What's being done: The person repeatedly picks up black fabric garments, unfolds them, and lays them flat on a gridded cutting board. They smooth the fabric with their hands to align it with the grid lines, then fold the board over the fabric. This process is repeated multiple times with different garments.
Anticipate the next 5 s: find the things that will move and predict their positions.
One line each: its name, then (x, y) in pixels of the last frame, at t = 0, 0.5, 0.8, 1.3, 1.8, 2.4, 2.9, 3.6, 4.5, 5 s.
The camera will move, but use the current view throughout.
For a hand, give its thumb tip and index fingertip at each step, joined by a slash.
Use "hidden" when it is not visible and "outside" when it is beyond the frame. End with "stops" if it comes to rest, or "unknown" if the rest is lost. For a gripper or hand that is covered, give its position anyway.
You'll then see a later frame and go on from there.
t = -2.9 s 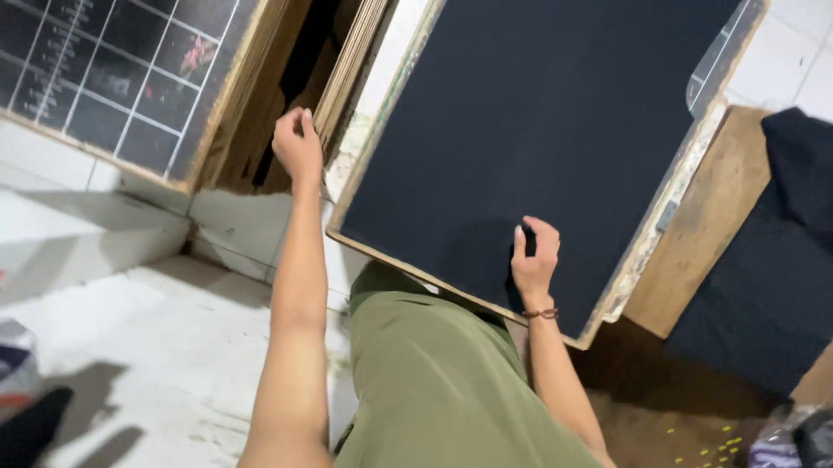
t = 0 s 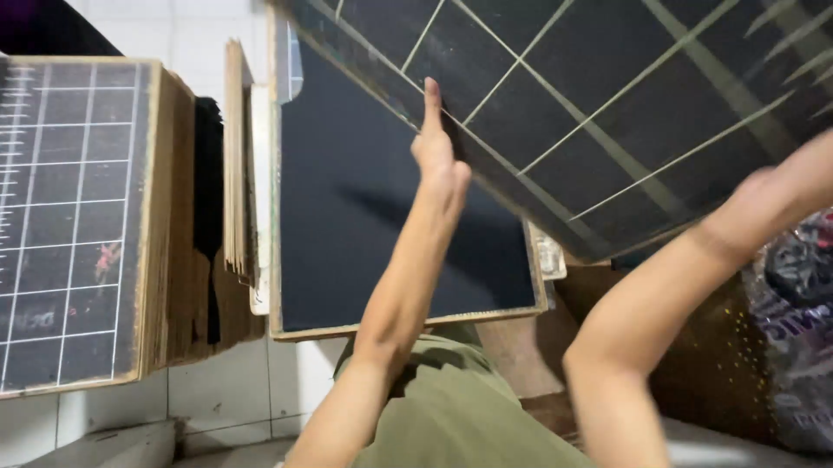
gridded board with yellow paint spot: (612, 85) (537, 115) (438, 141) (403, 154) (402, 135) (403, 141) (403, 142) (409, 148) (400, 160) (400, 160)
black fabric shirt panel: (658, 160) (658, 160) (658, 160) (658, 160) (658, 160) (658, 160) (658, 160) (658, 160) (661, 177) (640, 160)
left hand: (434, 79)/(447, 95) (370, 101)/(354, 130) (317, 155)/(296, 174) (296, 172)/(271, 180) (302, 171)/(273, 170) (301, 177)/(267, 173) (392, 226)/(366, 199) (312, 253)/(278, 239) (466, 210)/(447, 182) (465, 209)/(446, 182)

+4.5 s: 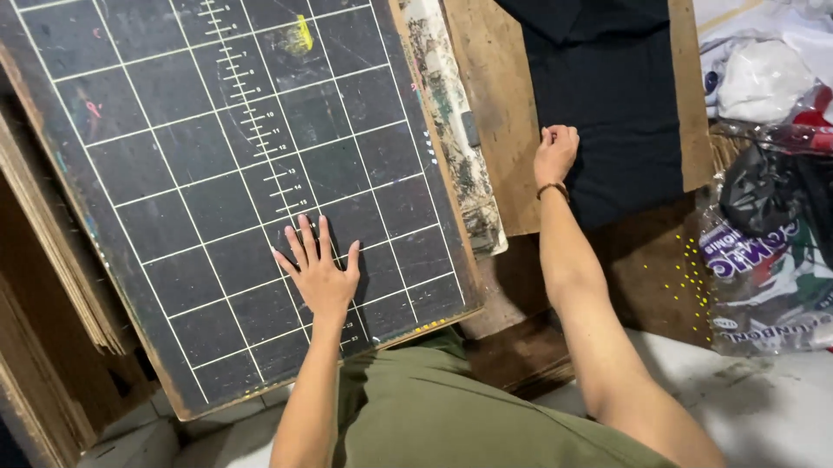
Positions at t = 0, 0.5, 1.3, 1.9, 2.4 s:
black fabric shirt panel: (612, 91) (586, 72) (298, 323) (269, 296) (298, 287)
left hand: (357, 241)/(322, 215) (355, 244)/(320, 219) (254, 393)/(237, 388) (145, 335)/(166, 332) (279, 367)/(262, 365)
right hand: (545, 128)/(548, 134) (676, 95)/(679, 91) (293, 245)/(286, 235) (261, 350)/(245, 348) (272, 339)/(289, 341)

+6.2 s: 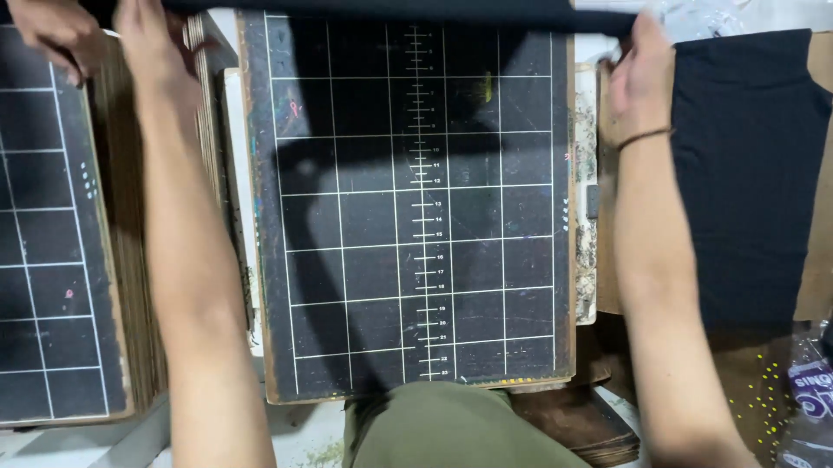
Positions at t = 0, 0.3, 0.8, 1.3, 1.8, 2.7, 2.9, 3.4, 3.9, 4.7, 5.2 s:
black fabric shirt panel: (416, 13) (412, 72) (410, 109) (412, 125) (413, 139) (412, 163) (412, 166) (413, 171) (414, 177) (413, 180) (413, 198)
left hand: (147, 4)/outside (242, 122)/(243, 139) (262, 221)/(265, 233) (267, 265)/(269, 279) (270, 294)/(273, 306) (269, 329)/(272, 341) (270, 334)/(272, 347) (271, 347)/(274, 360) (273, 354)/(275, 365) (275, 361)/(278, 370) (289, 397)/(286, 380)
right hand: (637, 19)/(633, 11) (577, 115)/(575, 125) (570, 195)/(565, 202) (574, 241)/(567, 246) (576, 267)/(569, 272) (576, 292)/(569, 297) (575, 297)/(568, 302) (574, 312)/(567, 317) (572, 325)/(565, 326) (571, 331)/(564, 334) (553, 366)/(549, 339)

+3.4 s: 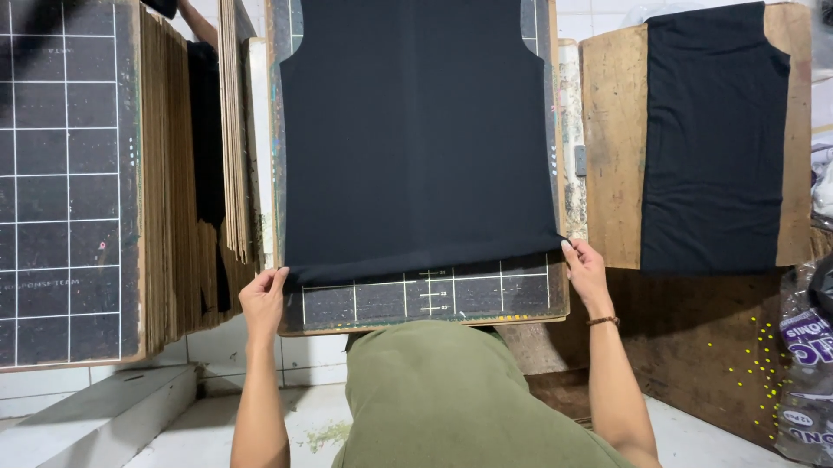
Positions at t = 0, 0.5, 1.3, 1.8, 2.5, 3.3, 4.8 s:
black fabric shirt panel: (416, 133) (418, 139) (417, 140) (416, 158) stops
left hand: (285, 268)/(287, 281) (286, 276)/(288, 288) (288, 281)/(291, 290) (300, 319)/(297, 301) (409, 312)/(418, 288) (359, 365)/(345, 371) (551, 92)/(557, 64)
right hand: (566, 244)/(561, 250) (566, 255)/(559, 258) (565, 261)/(558, 265) (549, 295)/(544, 271) (442, 302)/(427, 281) (496, 354)/(504, 361) (578, 91)/(575, 87)

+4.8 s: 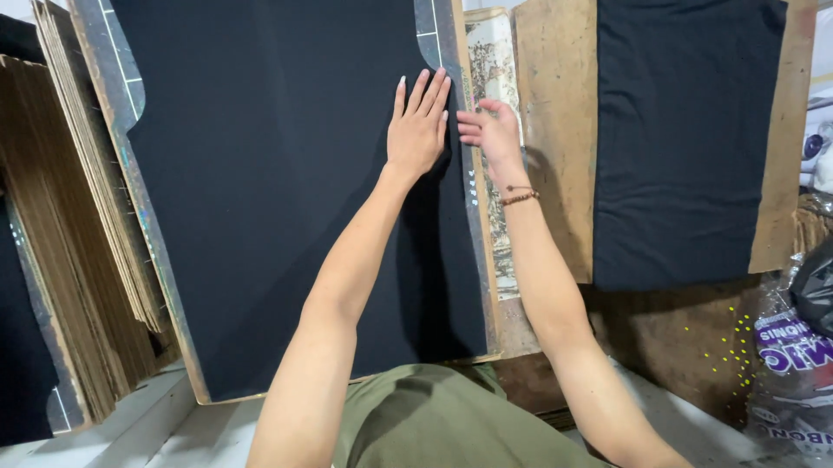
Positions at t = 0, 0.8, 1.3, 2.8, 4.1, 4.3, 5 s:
gridded board with yellow paint spot: (299, 162) (299, 162) (299, 162) (299, 162) (299, 162) (327, 204) (340, 178)
left hand: (447, 113)/(449, 78) (464, 195)/(461, 162) (484, 327)/(484, 294) (84, 299)/(38, 296) (203, 432)/(166, 435) (192, 404)/(186, 396) (119, 316)/(130, 311)
right hand: (476, 114)/(477, 104) (490, 209)/(488, 198) (513, 317)/(510, 306) (183, 431)/(171, 426) (467, 377)/(485, 360) (478, 330)/(500, 316) (489, 339)/(497, 336)

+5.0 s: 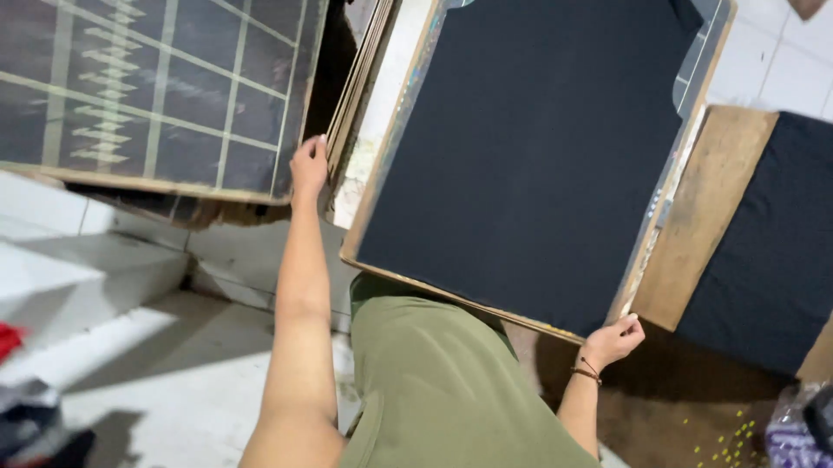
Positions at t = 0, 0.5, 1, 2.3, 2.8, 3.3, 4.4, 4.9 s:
gridded board with pink marks and lettering: hidden hidden hidden (241, 19) (317, 23) (508, 35) (575, 189) (556, 171)
left hand: (323, 139)/(316, 144) (337, 301)/(401, 288) (396, 227)/(403, 224) outside unknown
right hand: (633, 316)/(629, 319) (582, 315)/(577, 310) (438, 288)/(434, 281) (500, 259)/(497, 254) (476, 340)/(450, 320) (649, 246)/(537, 205) (635, 318)/(634, 325) (625, 283)/(619, 288)

